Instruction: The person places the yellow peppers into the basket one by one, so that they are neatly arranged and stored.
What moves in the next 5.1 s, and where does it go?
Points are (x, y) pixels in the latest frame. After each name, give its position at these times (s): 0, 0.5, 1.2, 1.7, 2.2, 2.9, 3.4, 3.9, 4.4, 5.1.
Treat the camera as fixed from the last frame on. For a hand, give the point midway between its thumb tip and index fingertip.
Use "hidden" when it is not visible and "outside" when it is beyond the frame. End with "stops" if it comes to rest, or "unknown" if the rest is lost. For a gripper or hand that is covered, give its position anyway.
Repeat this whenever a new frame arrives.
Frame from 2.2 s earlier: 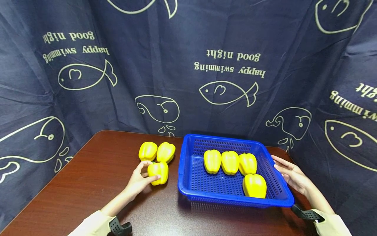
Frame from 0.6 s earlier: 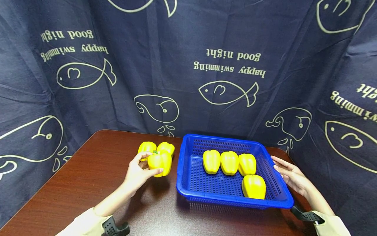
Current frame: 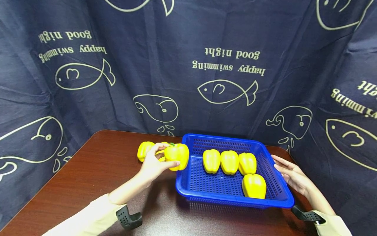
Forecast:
yellow bell pepper: (177, 157) (199, 159) (222, 166) (229, 171) (231, 178) (234, 182) stops
left hand: (174, 155) (198, 155) (222, 162) (229, 167) (231, 174) (231, 179) (232, 180) (232, 181) (228, 176) (213, 162)

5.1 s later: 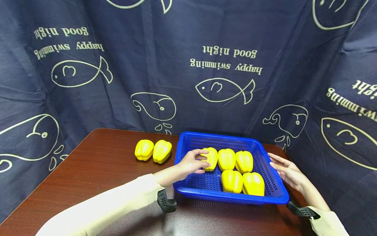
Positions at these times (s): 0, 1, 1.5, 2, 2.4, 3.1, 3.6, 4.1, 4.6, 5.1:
left hand: (210, 160) (164, 146) (146, 144) (140, 139) (139, 138) (142, 143) (142, 147) (142, 150) (141, 153) (141, 154)

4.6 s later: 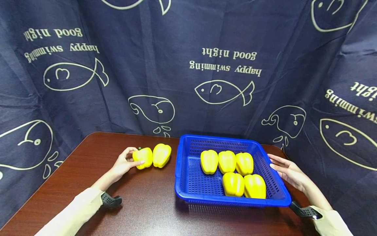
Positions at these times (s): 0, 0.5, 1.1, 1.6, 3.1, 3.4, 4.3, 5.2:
yellow bell pepper: (143, 158) (143, 159) (143, 162) (149, 165) (201, 162) (209, 164) (211, 181) (213, 183)
left hand: (140, 157) (140, 158) (140, 161) (146, 164) (200, 159) (208, 162) (212, 178) (213, 183)

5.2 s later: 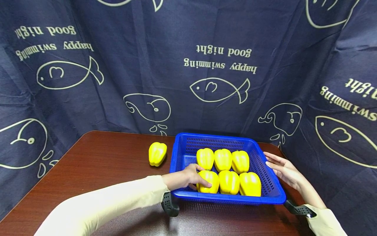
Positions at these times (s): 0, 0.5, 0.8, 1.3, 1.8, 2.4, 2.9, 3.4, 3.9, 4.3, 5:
left hand: (208, 182) (206, 180) (206, 178) (203, 169) (192, 149) (163, 141) (153, 142) (154, 145) (156, 148) stops

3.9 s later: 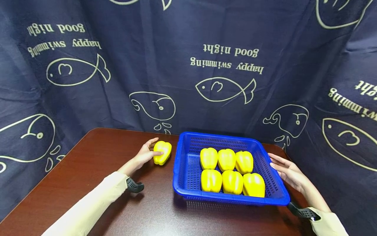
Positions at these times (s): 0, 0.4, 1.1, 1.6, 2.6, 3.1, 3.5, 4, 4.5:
yellow bell pepper: (162, 153) (161, 153) (161, 152) (161, 145) (195, 143) (214, 144) (223, 146) (233, 150) (238, 154)
left hand: (160, 146) (159, 147) (158, 147) (158, 139) (192, 137) (212, 139) (222, 140) (233, 144) (238, 149)

